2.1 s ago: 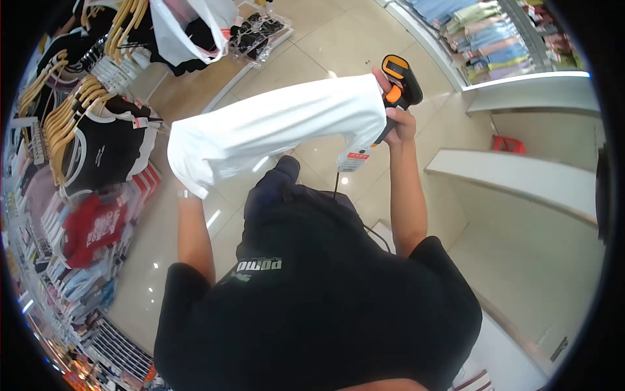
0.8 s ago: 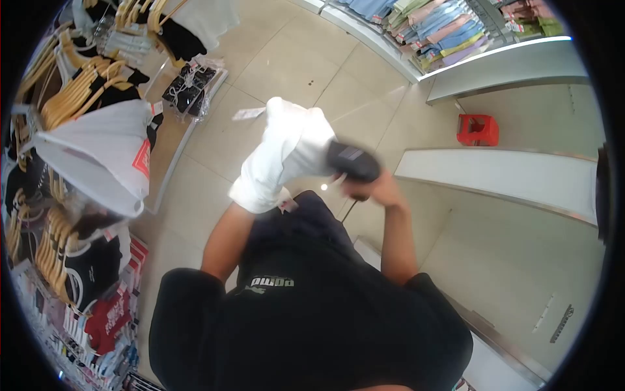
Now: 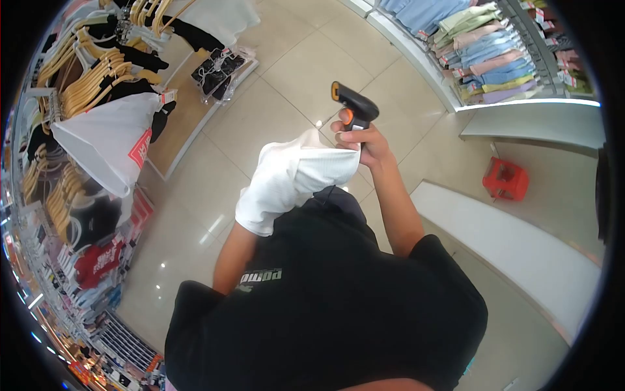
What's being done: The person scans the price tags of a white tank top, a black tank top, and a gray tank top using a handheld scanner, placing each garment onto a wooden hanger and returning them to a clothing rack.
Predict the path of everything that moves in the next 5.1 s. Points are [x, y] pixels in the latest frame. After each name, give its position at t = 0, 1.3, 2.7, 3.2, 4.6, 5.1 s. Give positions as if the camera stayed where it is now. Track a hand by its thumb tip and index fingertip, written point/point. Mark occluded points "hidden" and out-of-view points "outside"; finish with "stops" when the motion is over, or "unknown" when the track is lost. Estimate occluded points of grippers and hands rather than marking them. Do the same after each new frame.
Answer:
black and orange handheld barcode scanner: [356, 108] [297, 80] [214, 49] outside [190, 154] [198, 153]
white tank top: [291, 176] [235, 162] [183, 137] [209, 107] [178, 158] [181, 158]
left hand: [316, 176]/[323, 160] [228, 172]/[242, 172] [173, 150]/[189, 138] [198, 155]/[222, 144] [166, 139]/[174, 135] [167, 137]/[175, 133]
right hand: [346, 140]/[346, 121] [280, 107]/[289, 86] [215, 72]/[205, 46] [233, 4]/outside [192, 175]/[197, 164] [198, 172]/[206, 162]

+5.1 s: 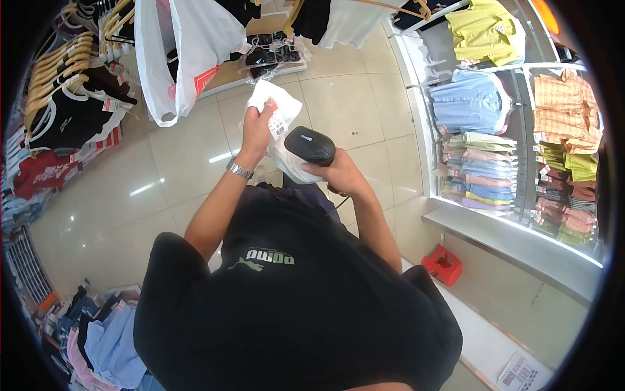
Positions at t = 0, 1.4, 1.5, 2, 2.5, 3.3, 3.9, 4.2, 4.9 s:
black and orange handheld barcode scanner: [311, 147] [351, 119] [364, 126] [408, 143] [405, 103] [458, 88] [428, 61] [453, 6] outside
white tank top: [277, 134] [307, 145] [311, 129] [344, 134] [370, 103] [411, 75] [397, 51] [380, 31] [386, 6]
left hand: [270, 99]/[275, 101] [275, 159]/[276, 159] [262, 142]/[259, 130] [315, 104]/[331, 95] [376, 99]/[378, 90] [365, 55]/[365, 58] [377, 25]/[377, 34] [369, 20]/[367, 27] [383, 6]/[381, 8]
right hand: [304, 166]/[309, 159] [340, 145]/[334, 119] [355, 160]/[348, 121] [391, 166]/[390, 132] [381, 118]/[390, 105] [447, 87]/[449, 83] [426, 70]/[425, 67] [448, 12]/[447, 9] outside

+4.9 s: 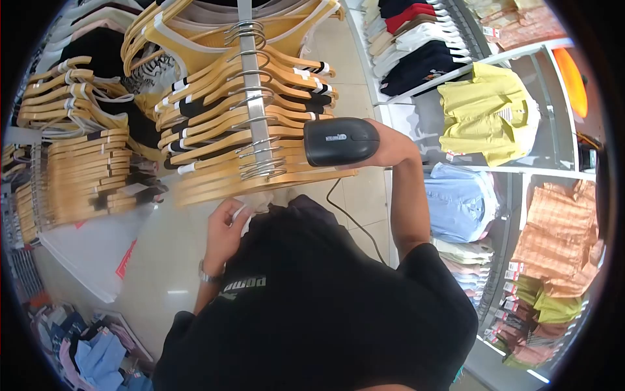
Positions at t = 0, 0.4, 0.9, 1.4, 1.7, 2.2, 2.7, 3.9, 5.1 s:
black and orange handheld barcode scanner: [341, 143] [332, 158] [318, 169] [332, 134] [345, 123] [452, 119] [480, 203] [387, 304] [368, 360]
white tank top: [256, 205] [273, 207] [269, 229] [284, 218] [290, 214] [290, 222] [274, 255] outside [261, 390]
wooden hanger: [264, 162] [252, 165] [240, 173] [272, 155] [286, 148] [404, 106] [427, 212] [334, 267] [287, 312]
left hand: [249, 210]/[246, 215] [261, 215]/[259, 221] [271, 224]/[271, 231] [272, 230]/[274, 236] [276, 233]/[278, 236] [261, 244]/[264, 243] [241, 261]/[240, 252] outside outside
right hand: [343, 171]/[333, 146] [348, 180]/[313, 153] [339, 190]/[311, 171] [341, 164]/[324, 127] [357, 152]/[343, 112] [431, 123]/[424, 109] [471, 217]/[460, 210] [366, 315]/[371, 307] [345, 365]/[340, 361]

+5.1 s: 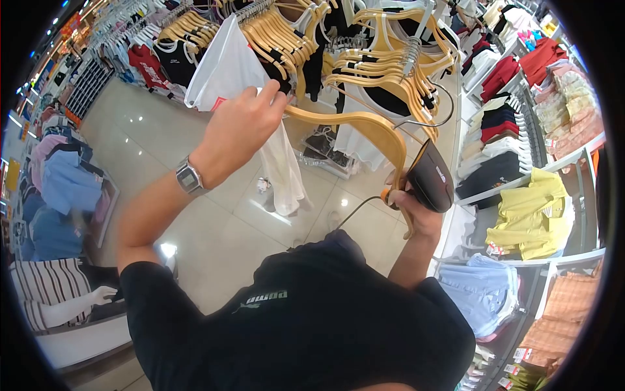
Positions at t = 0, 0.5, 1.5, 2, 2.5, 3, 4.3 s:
black and orange handheld barcode scanner: [428, 179] [444, 154] [307, 161] [367, 133] [350, 125] [396, 141] [510, 213]
white tank top: [283, 171] [288, 155] [266, 162] [278, 153] [291, 157] [315, 151] [459, 188]
wooden hanger: [376, 127] [406, 117] [364, 20] [282, 106] [298, 124] [327, 130] [485, 201]
left hand: [255, 115]/[274, 100] [304, 108]/[300, 95] [274, 71]/[265, 67] [221, 129]/[215, 124] [248, 146]/[244, 141] [276, 142]/[273, 135] [414, 84]/[404, 70]
right hand: [393, 202]/[400, 170] [426, 184]/[425, 164] [298, 177]/[305, 167] [357, 146]/[358, 143] [343, 142]/[341, 136] [386, 157]/[401, 127] [499, 218]/[508, 212]

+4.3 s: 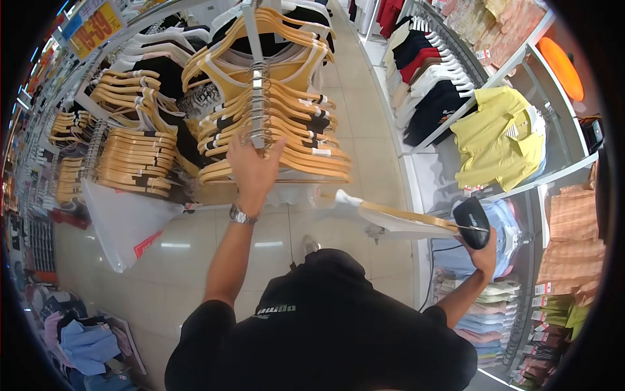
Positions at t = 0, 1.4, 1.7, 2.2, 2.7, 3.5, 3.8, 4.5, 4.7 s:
black and orange handheld barcode scanner: [472, 223] [493, 187] [473, 175] [419, 167] [393, 157] [343, 147] [332, 145] [316, 144] [318, 146]
white tank top: [398, 223] [410, 199] [399, 200] [355, 202] [338, 184] [321, 190] [321, 180] hidden hidden
wooden hanger: [435, 222] [455, 176] [438, 170] [384, 177] [349, 160] [306, 152] [290, 148] [284, 153] [285, 153]
bunch of empty wooden hangers: [273, 163] [271, 175] [272, 179] [272, 186] [264, 187] [258, 184] [255, 184] [261, 167] [258, 165]
left hand: [282, 142]/[261, 128] [266, 152]/[262, 152] [266, 153]/[269, 141] [262, 163]/[271, 149] [259, 163]/[265, 151] [262, 163]/[264, 147] [264, 164]/[258, 151] [266, 160]/[241, 145] [267, 160]/[243, 145]
right hand: [458, 237]/[469, 222] [479, 201]/[489, 190] [463, 191]/[470, 176] [412, 186]/[415, 167] [383, 177]/[388, 159] [341, 170]/[343, 149] [330, 168]/[333, 150] [314, 166]/[314, 149] [312, 166]/[315, 148]

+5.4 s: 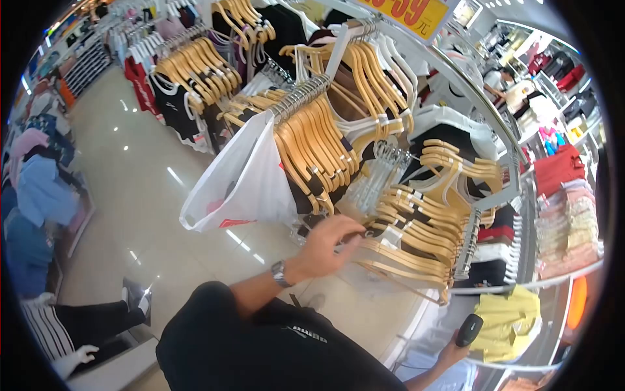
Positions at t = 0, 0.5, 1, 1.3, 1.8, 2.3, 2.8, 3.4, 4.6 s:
black and orange handheld barcode scanner: [469, 330] [417, 356] [273, 335] [245, 344] [209, 294] [200, 286] [126, 273] outside [188, 340]
black tank top: hidden hidden hidden hidden [223, 168] [185, 125] [71, 180] [150, 290] [167, 315]
white plastic bag with red logo: [242, 181] [252, 180] [271, 171] [282, 173] [224, 184] [218, 187] stops
left hand: [356, 240]/[360, 230] [231, 174]/[236, 170] [258, 194]/[258, 183] [268, 197]/[270, 185] [214, 164]/[226, 149] [190, 107]/[209, 73] unknown
right hand: [457, 332]/[465, 331] [405, 353]/[413, 356] [266, 344]/[275, 341] [237, 349]/[246, 350] [199, 302]/[209, 299] [191, 289]/[202, 290] [128, 249]/[143, 236] [124, 388]/outside [174, 329]/[192, 328]

